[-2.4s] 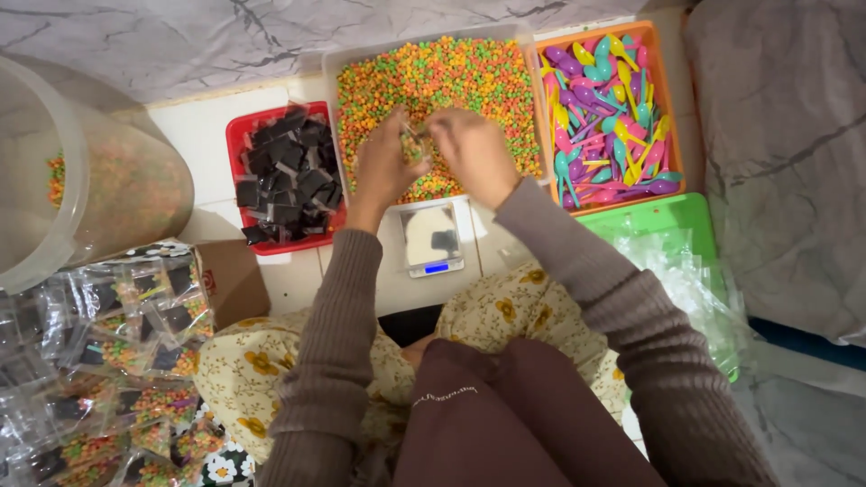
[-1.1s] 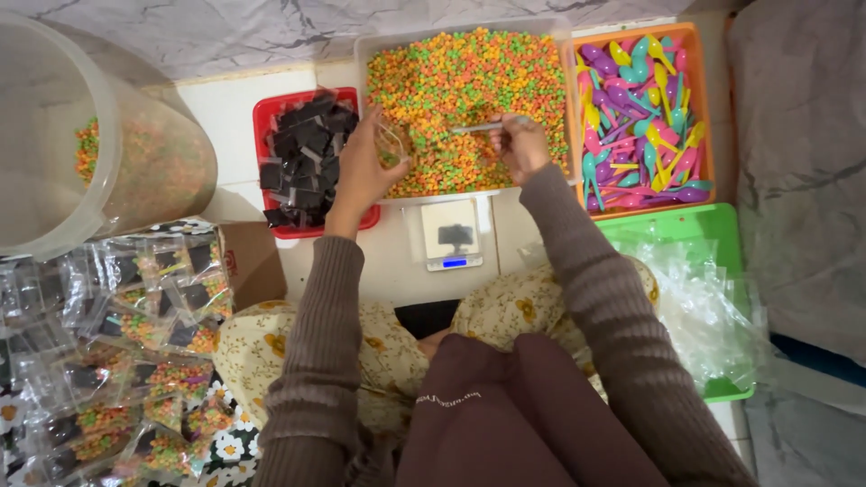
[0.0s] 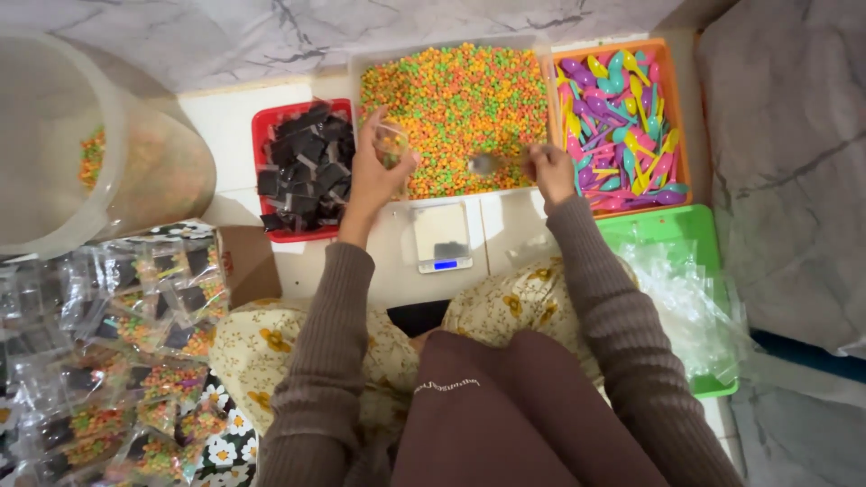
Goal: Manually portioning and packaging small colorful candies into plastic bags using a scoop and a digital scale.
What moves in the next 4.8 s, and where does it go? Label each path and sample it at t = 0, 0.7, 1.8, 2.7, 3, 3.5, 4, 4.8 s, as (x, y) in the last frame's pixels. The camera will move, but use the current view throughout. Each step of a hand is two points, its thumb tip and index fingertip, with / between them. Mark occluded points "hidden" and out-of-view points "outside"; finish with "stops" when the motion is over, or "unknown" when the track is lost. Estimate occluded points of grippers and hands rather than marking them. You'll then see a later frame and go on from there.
clear zip bag of colorful candies: (392, 146) (427, 200) (438, 223) (439, 224) (422, 222) (293, 194) (259, 192) (322, 201)
small black sachet: hidden hidden hidden hidden hidden hidden (302, 172) (332, 187)
left hand: (422, 158)/(382, 107) (454, 222)/(408, 170) (362, 240)/(337, 207) (363, 242)/(338, 209) (379, 248)/(347, 204) (342, 204)/(274, 177) (319, 196)/(251, 171) (359, 216)/(302, 170)
right hand: (534, 148)/(528, 152) (440, 226)/(430, 222) (499, 218)/(497, 202) (475, 219)/(483, 210) (453, 215)/(451, 212) (325, 130)/(322, 122) (298, 169)/(300, 164) (347, 188)/(345, 184)

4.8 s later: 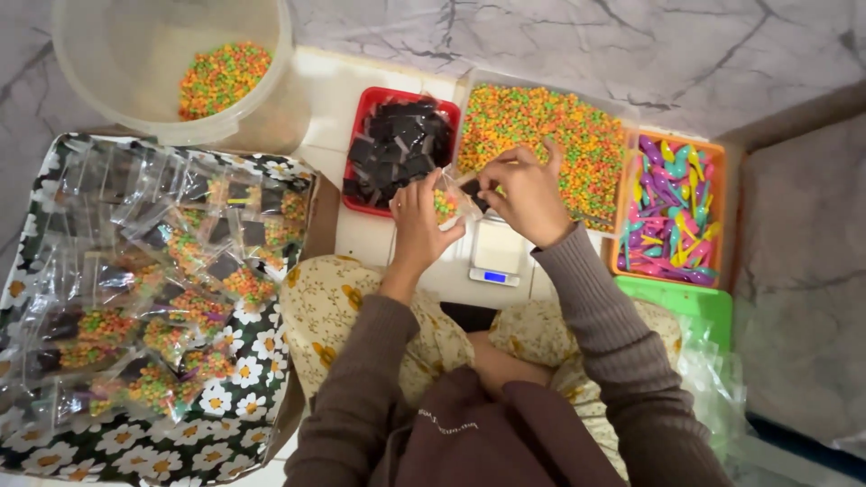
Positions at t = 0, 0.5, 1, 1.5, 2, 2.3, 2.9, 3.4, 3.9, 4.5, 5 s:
clear zip bag of colorful candies: (451, 202) (457, 217) (472, 219) (511, 239) (538, 256) (556, 290) (554, 288) (563, 275) (561, 273) (551, 238) (238, 233)
small black sachet: (474, 192) (459, 212) (472, 219) (521, 226) (537, 241) (551, 265) (550, 261) (556, 254) (558, 254) (551, 234) (237, 229)
left hand: (464, 226)/(439, 170) (466, 240)/(456, 185) (489, 241)/(469, 196) (502, 209)/(497, 217) (545, 224)/(541, 211) (546, 245)/(543, 231) (551, 235)/(547, 229) (543, 237)/(537, 228) (548, 238)/(537, 238) (555, 272)/(538, 220) (261, 257)/(233, 238)
right hand: (485, 197)/(489, 193) (469, 225)/(471, 219) (483, 223)/(478, 216) (541, 233)/(539, 204) (553, 233)/(566, 196) (575, 252)/(578, 241) (563, 241)/(563, 239) (582, 235)/(582, 233) (573, 238)/(571, 236) (565, 221)/(563, 218) (601, 231)/(601, 219)

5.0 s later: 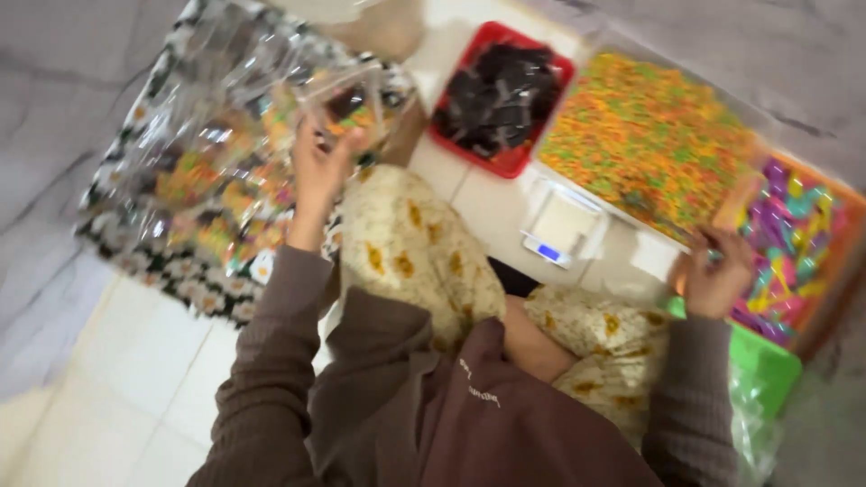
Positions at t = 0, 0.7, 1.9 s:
clear zip bag of colorful candies: (344, 108) (268, 205) (249, 176)
small black sachet: (345, 103) (260, 202) (261, 163)
left hand: (357, 137)/(339, 110) (277, 220)/(269, 209) (264, 182)/(231, 182)
right hand: (697, 240)/(703, 227) (692, 256)/(687, 247) (687, 260)/(681, 253)

